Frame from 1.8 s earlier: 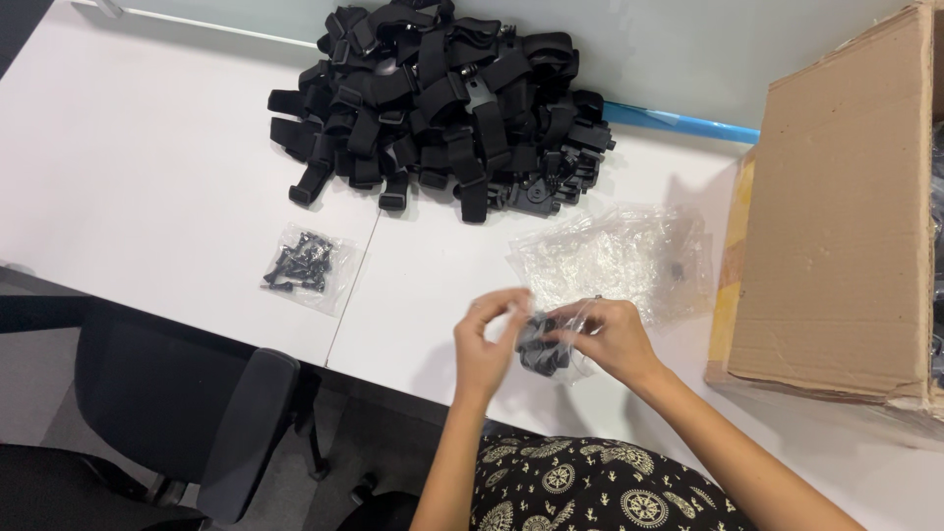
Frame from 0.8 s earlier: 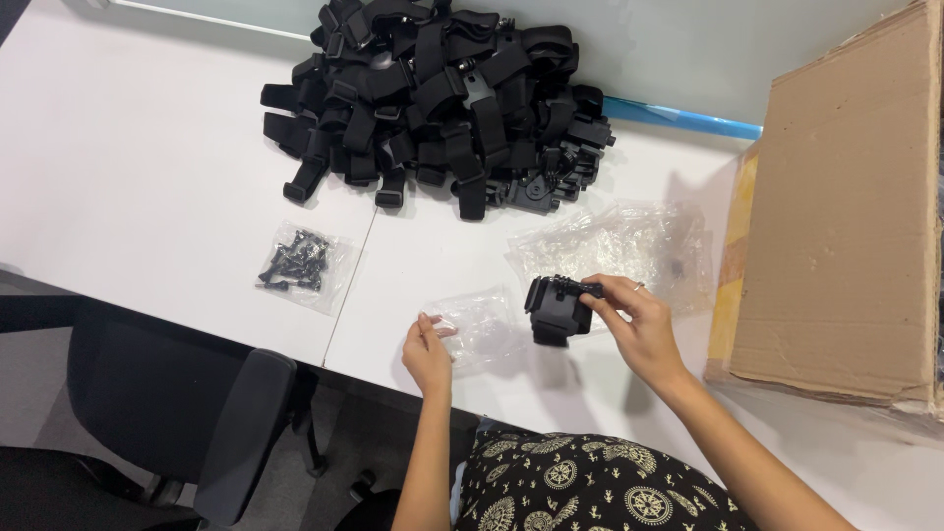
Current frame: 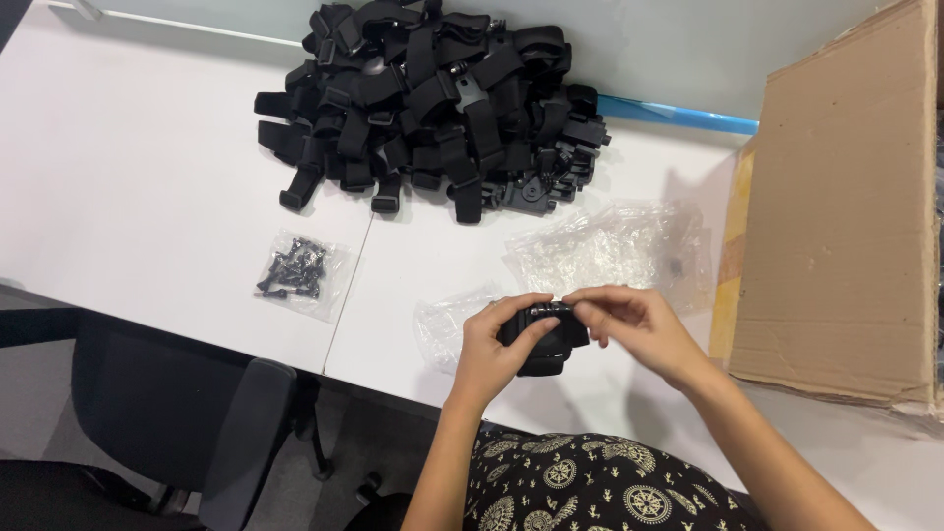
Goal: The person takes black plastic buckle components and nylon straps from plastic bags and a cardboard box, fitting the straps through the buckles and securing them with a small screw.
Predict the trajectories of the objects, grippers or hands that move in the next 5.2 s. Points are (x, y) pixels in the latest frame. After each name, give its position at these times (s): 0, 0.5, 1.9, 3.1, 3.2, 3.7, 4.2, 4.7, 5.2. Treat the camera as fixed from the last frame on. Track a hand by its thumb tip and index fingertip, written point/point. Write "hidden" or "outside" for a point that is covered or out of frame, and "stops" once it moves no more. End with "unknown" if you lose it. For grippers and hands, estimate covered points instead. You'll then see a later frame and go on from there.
black strap with plastic mount: (546, 338) (544, 341) (541, 351) (542, 352) (543, 352) (539, 356) (536, 358) (517, 362) (433, 360)
black thumb screw: (568, 305) (565, 309) (570, 313) (570, 314) (575, 315) (568, 313) (556, 319) (537, 321) (442, 321)
left hand: (553, 325)/(547, 299) (553, 326)/(549, 302) (551, 327)/(547, 308) (550, 327)/(546, 307) (553, 330)/(549, 308) (547, 326)/(543, 307) (545, 331)/(542, 309) (523, 336)/(522, 316) (436, 335)/(437, 318)
right hand: (582, 315)/(569, 306) (582, 311)/(569, 301) (587, 325)/(585, 298) (605, 281)/(605, 307) (594, 286)/(589, 308) (588, 326)/(588, 302) (577, 321)/(572, 315) (558, 335)/(565, 336) (465, 315)/(461, 320)

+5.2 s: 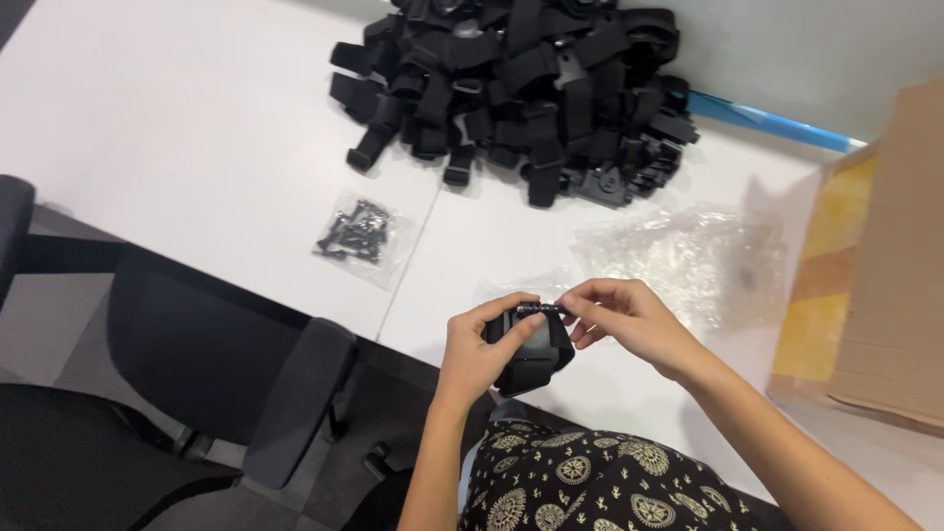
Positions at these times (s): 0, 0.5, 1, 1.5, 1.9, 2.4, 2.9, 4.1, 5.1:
black strap with plastic mount: (529, 347) (393, 333) (374, 331) (373, 335) (397, 329) (501, 332) (600, 339) (587, 141) (596, 72)
black thumb screw: (558, 308) (443, 257) (404, 261) (379, 258) (371, 270) stops
left hand: (537, 322)/(535, 304) (385, 304)/(384, 293) (365, 305)/(365, 300) (363, 312)/(363, 304) (392, 309)/(391, 297) (491, 321)/(482, 280) (582, 349)/(564, 344) (550, 132)/(537, 121) (507, 131)/(490, 109)
right hand: (567, 304)/(556, 308) (467, 267)/(465, 261) (419, 268)/(425, 264) (399, 261)/(401, 253) (434, 250)/(434, 282) (515, 322)/(522, 334) (613, 314)/(632, 325) (648, 145)/(657, 151) (661, 84)/(669, 79)

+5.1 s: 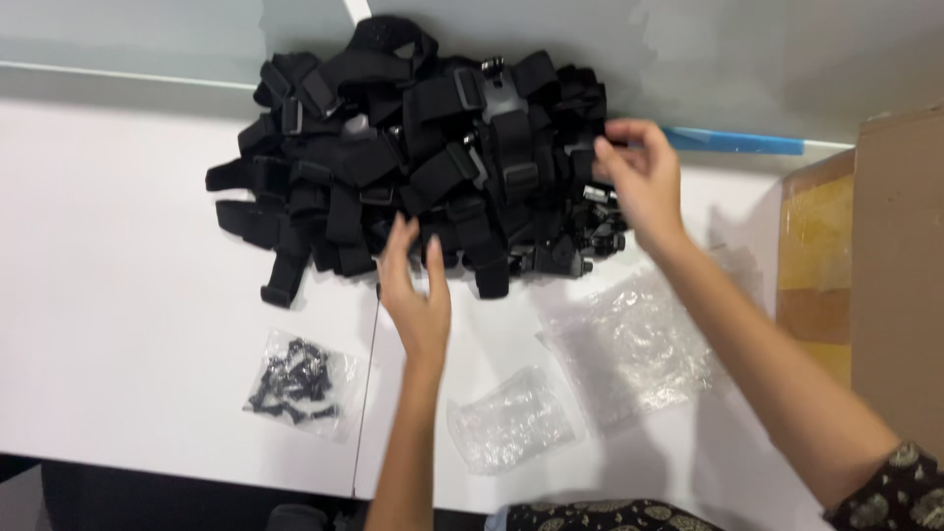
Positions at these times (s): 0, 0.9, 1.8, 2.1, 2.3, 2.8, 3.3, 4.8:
small clear plastic bag: (513, 419) (507, 414) (539, 503) (556, 517) (584, 502) (605, 498) (621, 491) (672, 406)
left hand: (435, 248)/(407, 223) (502, 427)/(458, 393) (509, 441)/(506, 431) (536, 464)/(532, 440) (554, 477)/(542, 445) (533, 448)/(522, 435) (511, 430)/(512, 399) (588, 404)/(599, 403)
right hand: (602, 144)/(609, 130) (514, 453)/(503, 400) (541, 509)/(525, 455) (558, 487)/(554, 468) (590, 453)/(581, 442) (625, 432)/(618, 422) (624, 433)/(615, 412) (726, 381)/(706, 379)

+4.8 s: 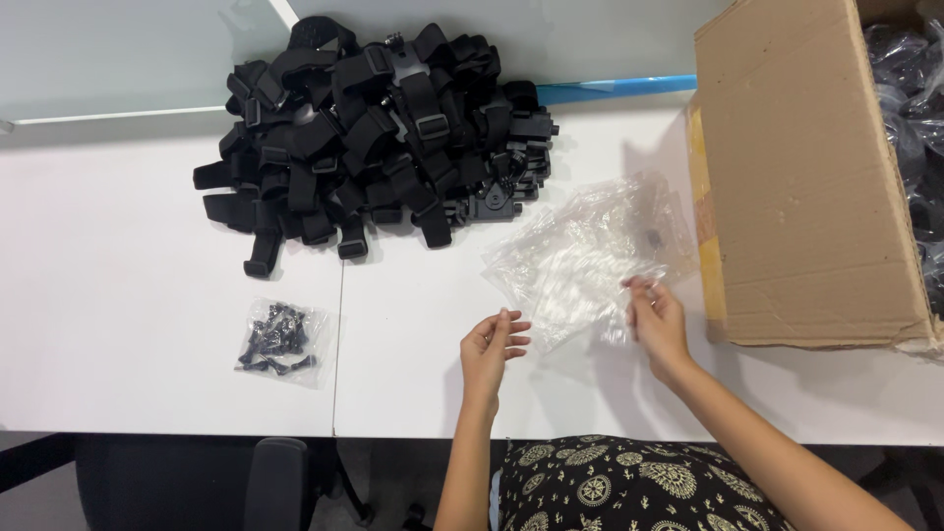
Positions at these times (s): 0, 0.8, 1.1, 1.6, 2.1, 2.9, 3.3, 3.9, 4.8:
small clear plastic bag: (580, 307) (574, 287) (581, 277) (577, 280) (580, 273) (590, 284) stops
left hand: (505, 312)/(521, 317) (546, 310)/(540, 290) (570, 296)/(558, 255) (567, 315)/(567, 272) (568, 294)/(570, 262) (937, 306)/outside outside (835, 185)/(826, 176) outside
right hand: (632, 284)/(620, 289) (588, 290)/(627, 244) (588, 274)/(590, 237) (585, 262)/(591, 228) (585, 255)/(591, 224) (850, 315)/(836, 240) outside outside/(923, 150) outside

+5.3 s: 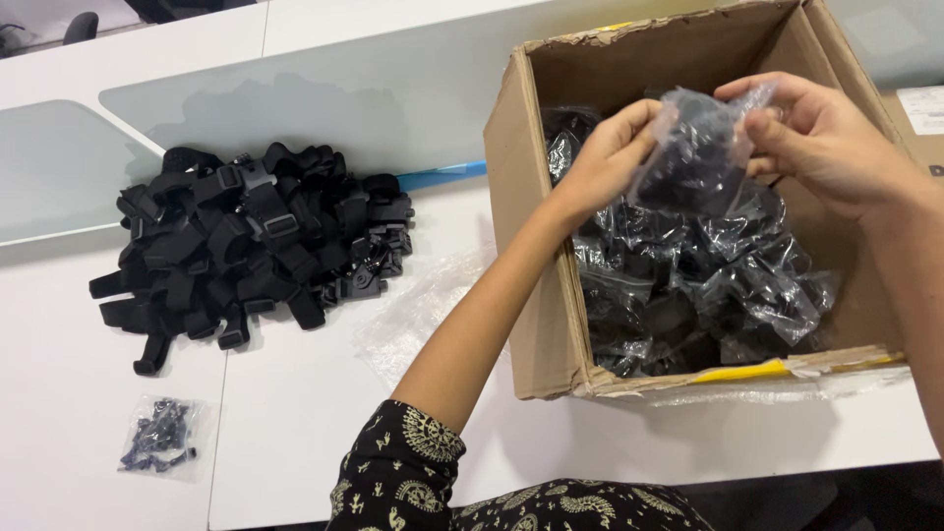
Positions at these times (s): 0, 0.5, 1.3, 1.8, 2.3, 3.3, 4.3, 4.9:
black strap with plastic mount: (690, 162) (576, 227) (355, 416) (347, 427) (346, 425) (360, 439) (361, 438) (339, 440)
small clear plastic bag: (696, 150) (624, 215) (358, 415) (357, 425) (352, 421) (366, 436) (368, 436) (352, 449)
left hand: (671, 115)/(685, 124) (544, 196)/(588, 190) (329, 409)/(339, 399) (339, 423)/(349, 421) (319, 442)/(319, 432) (321, 435)/(330, 432) (336, 428)/(353, 427) (317, 442)/(330, 439)
right hand: (748, 122)/(733, 108) (673, 195)/(662, 204) (367, 413)/(368, 387) (355, 434)/(363, 406) (375, 405)/(385, 406) (379, 455)/(361, 421) (370, 436)/(366, 426) (362, 436)/(351, 419)

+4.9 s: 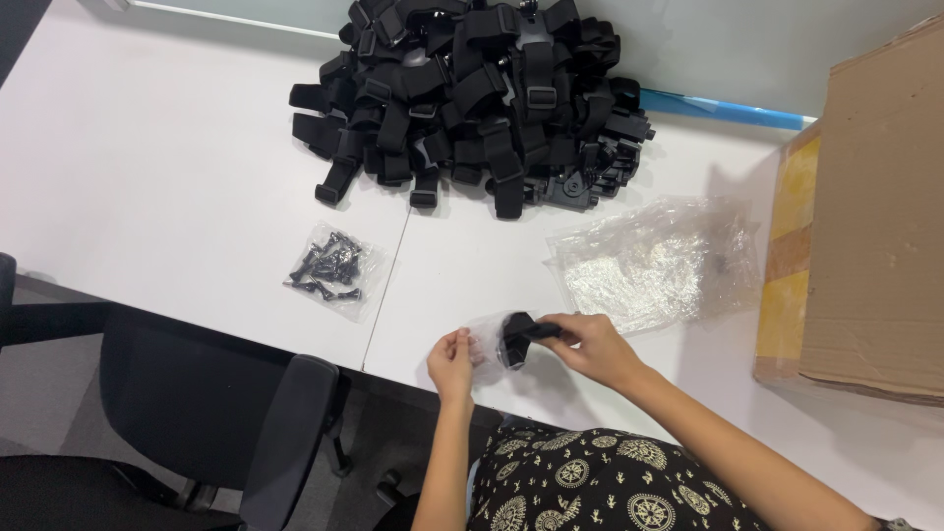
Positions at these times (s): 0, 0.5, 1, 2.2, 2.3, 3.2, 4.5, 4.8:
black strap with plastic mount: (521, 338) (571, 319) (590, 336) (541, 319) (539, 324) (519, 325) (485, 307) (485, 307)
small clear plastic bag: (493, 350) (494, 348) hidden (535, 382) stops
black thumb screw: hidden (530, 338) (594, 384) (575, 300) (575, 304) (541, 288) (511, 285) (531, 291)
left hand: (463, 330)/(470, 331) (453, 318)/(445, 326) (595, 368)/(604, 310) (539, 319)/(510, 293) (539, 321)/(507, 298) (506, 307)/(492, 295) (479, 297)/(461, 277) (484, 300)/(465, 280)
right hand: (547, 342)/(538, 322) (596, 309)/(585, 310) (598, 304)/(580, 304) (579, 272)/(587, 281) (575, 277)/(589, 288) (542, 297)/(537, 280) (537, 300)/(524, 286) (543, 270)/(529, 283)

